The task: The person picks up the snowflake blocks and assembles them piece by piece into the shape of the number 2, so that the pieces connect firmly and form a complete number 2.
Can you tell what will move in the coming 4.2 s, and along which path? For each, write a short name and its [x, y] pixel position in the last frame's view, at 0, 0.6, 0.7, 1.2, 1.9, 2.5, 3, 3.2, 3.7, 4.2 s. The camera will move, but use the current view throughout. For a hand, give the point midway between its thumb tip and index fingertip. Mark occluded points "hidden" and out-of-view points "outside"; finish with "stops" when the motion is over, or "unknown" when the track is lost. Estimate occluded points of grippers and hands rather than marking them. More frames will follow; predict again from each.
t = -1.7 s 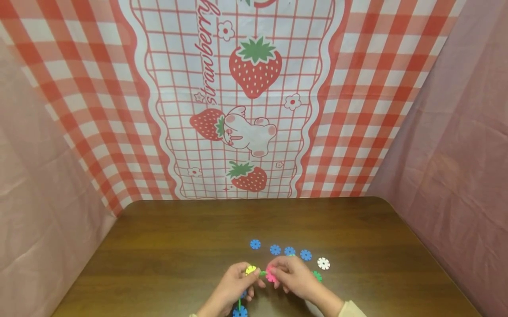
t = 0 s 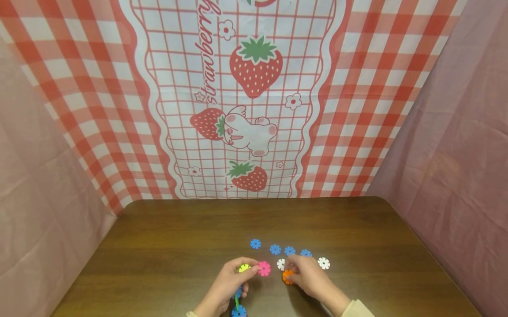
pink snowflake block: [264, 269] [264, 270] [265, 270] [266, 272] [261, 269] [251, 267] [250, 272] [249, 274] [249, 272] [252, 270]
orange snowflake block: [287, 276] [277, 269] [276, 270] [276, 270] [269, 268] [261, 262] stops
blue snowflake block: [255, 243] [255, 243] [255, 243] [255, 243] [255, 243] [255, 243] [255, 243] [256, 246] [264, 255] [273, 265]
right hand: [289, 274] [282, 268] [281, 269] [277, 270] [272, 267] [270, 250] [259, 242] [260, 245] [269, 254] [276, 260]

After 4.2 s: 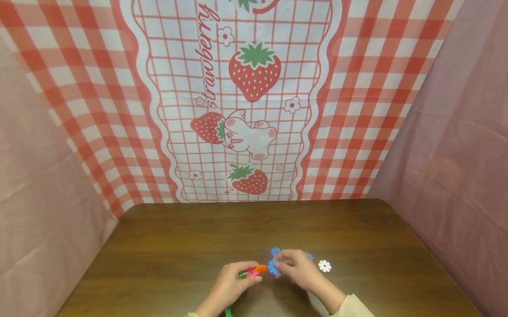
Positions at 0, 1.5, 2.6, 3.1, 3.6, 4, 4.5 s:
orange snowflake block: [260, 269] [266, 273] [260, 275] stops
blue snowflake block: [273, 267] [275, 273] [270, 270] [268, 274] stops
white snowflake block: hidden hidden [286, 271] [281, 272] [278, 274] stops
left hand: [266, 271] [273, 276] [272, 275] [271, 278] stops
right hand: [277, 262] [280, 271] [290, 269] [286, 270] [284, 275] [283, 277] [280, 276]

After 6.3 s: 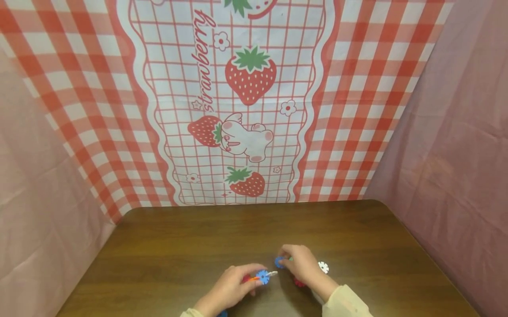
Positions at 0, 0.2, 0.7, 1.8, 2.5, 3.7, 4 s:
blue snowflake block: [263, 277] [262, 276] [262, 275] [264, 280] [262, 278] [264, 288] [265, 288]
white snowflake block: [272, 273] [271, 272] [272, 271] [274, 277] [271, 275] [274, 290] [274, 289]
blue snowflake block: [279, 262] [281, 263] [285, 270] [282, 277] [278, 274] [281, 292] [282, 293]
left hand: [270, 274] [270, 274] [270, 275] [272, 278] [270, 277] [273, 286] [273, 287]
right hand: [282, 258] [284, 259] [289, 266] [285, 272] [284, 268] [285, 290] [283, 292]

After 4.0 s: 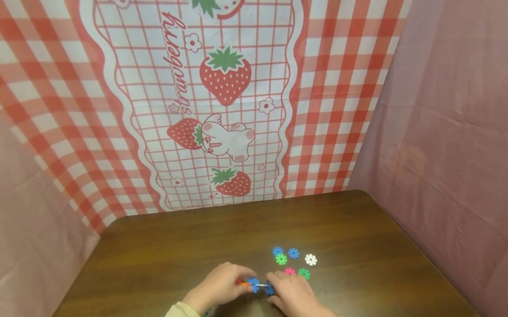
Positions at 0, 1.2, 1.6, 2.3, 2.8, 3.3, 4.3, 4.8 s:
multicolored snowflake block chain: [238, 282] [220, 268] [216, 263] [212, 251] [192, 252] [192, 249] [215, 251] [216, 251]
pink snowflake block: [240, 281] [234, 273] [230, 272] [226, 266] [203, 268] [205, 265] [230, 265] [231, 264]
orange snowflake block: [245, 284] [242, 277] [238, 279] [231, 274] [208, 277] [210, 274] [234, 272] [235, 271]
blue snowflake block: [253, 284] [250, 280] [247, 283] [237, 281] [213, 284] [216, 281] [239, 277] [241, 275]
white snowflake block: [263, 285] [257, 284] [254, 288] [242, 287] [217, 290] [220, 286] [242, 281] [244, 281]
blue snowflake block: [270, 288] [266, 290] [262, 295] [250, 296] [224, 299] [227, 293] [247, 285] [248, 283]
left hand: [262, 283] [262, 294] [262, 288] [249, 290] [228, 288] [230, 288] [251, 282] [253, 281]
right hand: [271, 287] [266, 287] [265, 292] [259, 292] [225, 277] [239, 281] [256, 272] [255, 277]

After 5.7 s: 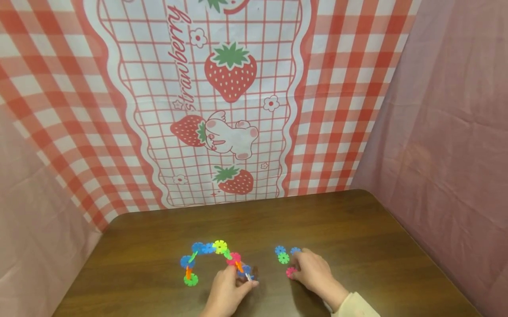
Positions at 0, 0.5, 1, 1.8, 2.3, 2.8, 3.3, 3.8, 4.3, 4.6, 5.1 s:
multicolored snowflake block chain: [220, 247] [221, 248] [226, 248] [225, 246] [222, 245] [226, 239] [226, 239] [226, 242] [227, 240] [229, 243] [238, 245]
pink snowflake block: [234, 260] [235, 261] [240, 262] [238, 261] [236, 260] [238, 255] [235, 255] [237, 258] [236, 257] [238, 260] [244, 261]
pink snowflake block: [291, 272] [278, 270] [268, 266] [262, 270] [259, 268] [259, 267] [255, 267] [257, 269] [257, 269] [258, 271] [260, 273]
light green snowflake block: [283, 257] [283, 257] [283, 257] [283, 257] [283, 257] [283, 257] [283, 257] [283, 259] [276, 262] [270, 259] [267, 262]
right hand: [295, 270] [281, 267] [272, 264] [262, 269] [259, 270] [258, 267] [276, 253] [288, 258] [280, 256] [275, 255] [269, 256]

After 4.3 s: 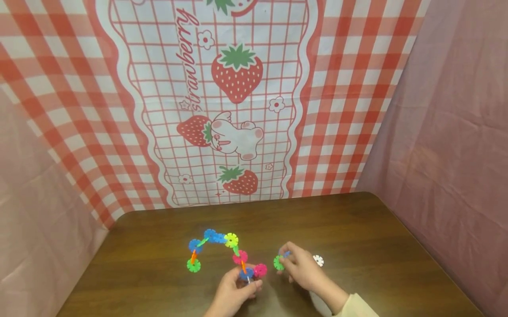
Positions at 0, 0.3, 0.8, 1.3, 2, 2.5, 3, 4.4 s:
multicolored snowflake block chain: [231, 240] [233, 243] [242, 245] [247, 246] [245, 231] [235, 233] [232, 233] [238, 232]
pink snowflake block: [240, 257] [242, 260] [248, 261] [251, 264] [249, 251] [240, 253] [235, 254] [240, 252]
orange snowflake block: [244, 265] [245, 268] [250, 269] [252, 272] [249, 260] [240, 262] [236, 264] [241, 264]
white snowflake block: [248, 280] [250, 281] [253, 283] [253, 285] [249, 276] [242, 277] stops
pink snowflake block: [260, 269] [262, 271] [264, 274] [263, 277] [260, 268] [253, 269] stops
light green snowflake block: [279, 262] [274, 260] [271, 262] [269, 266] [266, 262] [260, 264] stops
blue snowflake block: [286, 254] [286, 254] [286, 254] [286, 254] hidden hidden [284, 253] [264, 258]
left hand: [265, 274] [266, 275] [270, 278] [270, 281] [268, 268] stops
right hand: [283, 256] [278, 255] [273, 257] [269, 261] [268, 256] [275, 249] [287, 250] [270, 256]

